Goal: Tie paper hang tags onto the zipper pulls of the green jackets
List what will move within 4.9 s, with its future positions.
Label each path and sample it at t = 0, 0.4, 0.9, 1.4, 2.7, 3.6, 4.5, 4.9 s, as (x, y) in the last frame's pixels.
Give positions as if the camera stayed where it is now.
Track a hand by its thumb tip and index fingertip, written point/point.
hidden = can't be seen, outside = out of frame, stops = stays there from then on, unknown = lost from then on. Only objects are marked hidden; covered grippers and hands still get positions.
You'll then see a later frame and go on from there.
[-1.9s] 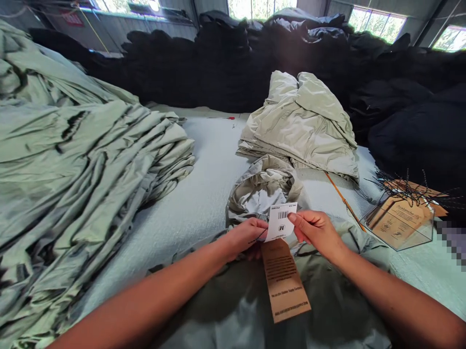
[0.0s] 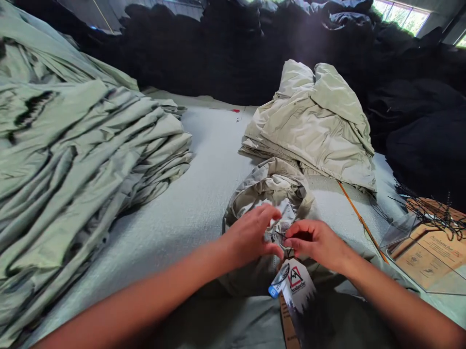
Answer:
bundle of paper hang tags with black string: (299, 301) (299, 294) (305, 298) (306, 296) (307, 303) (309, 294) stops
green hooded jacket: (266, 305) (268, 308) (270, 307) (264, 295) (270, 314) (270, 301) stops
left hand: (283, 250)/(281, 228) (272, 255)/(281, 229) (281, 248)/(279, 251) (276, 244)/(278, 231) unknown
right hand: (283, 244)/(286, 246) (294, 237)/(290, 240) (298, 236)/(297, 239) (304, 233)/(301, 236) (313, 263)/(312, 266) (298, 232)/(302, 239) (296, 241)/(296, 246) (296, 237)/(295, 244)

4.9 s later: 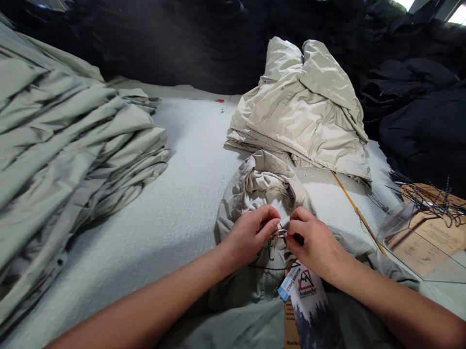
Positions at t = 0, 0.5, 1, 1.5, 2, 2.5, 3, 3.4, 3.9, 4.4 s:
green hooded jacket: (268, 308) (268, 311) (270, 313) (272, 320) stops
left hand: (280, 224)/(280, 226) (275, 224)/(278, 230) (279, 224)/(276, 228) (291, 220)/(284, 222) (290, 218)/(285, 219) (292, 220)/(289, 218) (290, 222)/(287, 226) (293, 224)/(290, 226) (292, 223)/(288, 226) (292, 230)/(289, 232)
right hand: (290, 237)/(289, 245) (283, 241)/(281, 239) (281, 246)/(286, 256) (293, 218)/(290, 227) (287, 223)/(286, 224) (287, 223)/(286, 226) (291, 222)/(286, 217) (291, 221)/(290, 220) stops

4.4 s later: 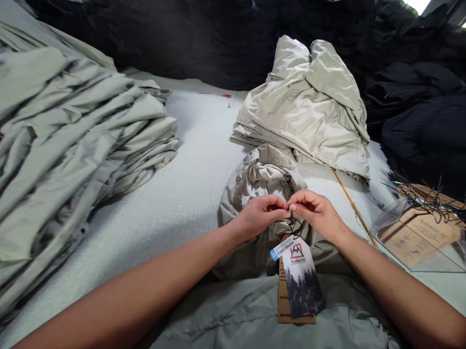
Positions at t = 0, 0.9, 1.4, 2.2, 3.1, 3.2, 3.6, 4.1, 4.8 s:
bundle of paper hang tags with black string: (299, 277) (300, 270) (297, 264) (292, 259) (292, 261) (292, 261) (293, 263) (294, 266) (293, 260)
left hand: (289, 216)/(287, 218) (287, 244)/(283, 231) (290, 225)/(296, 224) (288, 220)/(278, 223) (278, 211)/(279, 212) (281, 208)/(281, 208) (286, 210)/(287, 214) (286, 214)/(289, 216) (288, 210)/(284, 207)
right hand: (290, 206)/(291, 206) (300, 195)/(300, 196) (302, 195)/(299, 194) (283, 225)/(280, 226) (285, 217)/(278, 220) (286, 215)/(281, 217) (290, 208)/(286, 210) (289, 216)/(288, 217) (287, 212)/(286, 213)

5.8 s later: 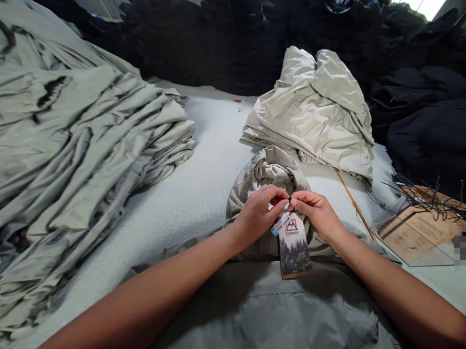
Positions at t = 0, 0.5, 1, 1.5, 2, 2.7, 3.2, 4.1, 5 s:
left hand: (286, 202)/(287, 202) (281, 202)/(280, 204) (287, 197)/(284, 196) (291, 200)/(288, 197) (293, 198)/(290, 199) (295, 205)/(293, 207) (292, 200)/(288, 205) (295, 206)/(288, 205) (295, 205)/(291, 212)
right hand: (291, 202)/(289, 204) (286, 207)/(287, 207) (289, 203)/(288, 206) (287, 207)/(284, 209) (284, 208)/(285, 217) (297, 201)/(289, 200) (293, 205)/(286, 204) (296, 204)/(299, 212) (295, 204)/(287, 202)

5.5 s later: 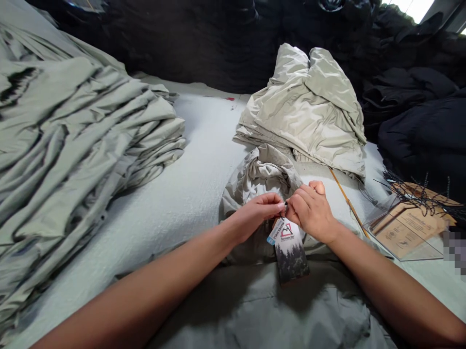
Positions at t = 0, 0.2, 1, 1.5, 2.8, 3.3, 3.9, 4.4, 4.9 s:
bundle of paper hang tags with black string: (289, 248) (288, 249) (288, 247) (286, 246) (287, 245) (289, 242) (288, 247) (288, 247) (288, 214)
left hand: (289, 207)/(282, 212) (290, 210)/(283, 215) (290, 202)/(281, 210) (284, 207)/(279, 217) (290, 207)/(286, 210) (287, 214)/(282, 220) (283, 198)/(283, 194) (276, 189)/(274, 184) (248, 227)/(246, 225)
right hand: (288, 202)/(292, 209) (289, 204)/(295, 213) (291, 201)/(288, 203) (292, 203)/(295, 212) (291, 198)/(292, 203) (290, 203)/(295, 211) (292, 192)/(291, 204) (283, 230)/(289, 224) (288, 199)/(296, 198)

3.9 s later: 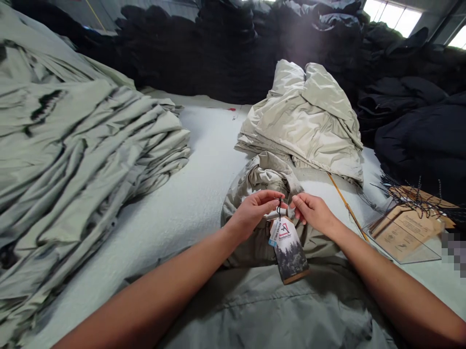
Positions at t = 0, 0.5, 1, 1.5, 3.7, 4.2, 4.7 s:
bundle of paper hang tags with black string: (288, 249) (288, 250) (288, 218) (265, 207) hidden hidden hidden
green hooded jacket: (267, 291) (267, 291) (267, 291) (267, 291) (255, 241) (278, 170) (332, 108)
left hand: (283, 202)/(283, 199) (276, 194)/(274, 189) (250, 231)/(248, 229) (245, 249)/(251, 256) (166, 120)/(161, 118) unknown
right hand: (291, 197)/(291, 208) (284, 233)/(290, 228) (288, 204)/(295, 202) (276, 199)/(282, 194) (325, 160)/(321, 154) (332, 110)/(334, 113) (347, 91)/(358, 84)

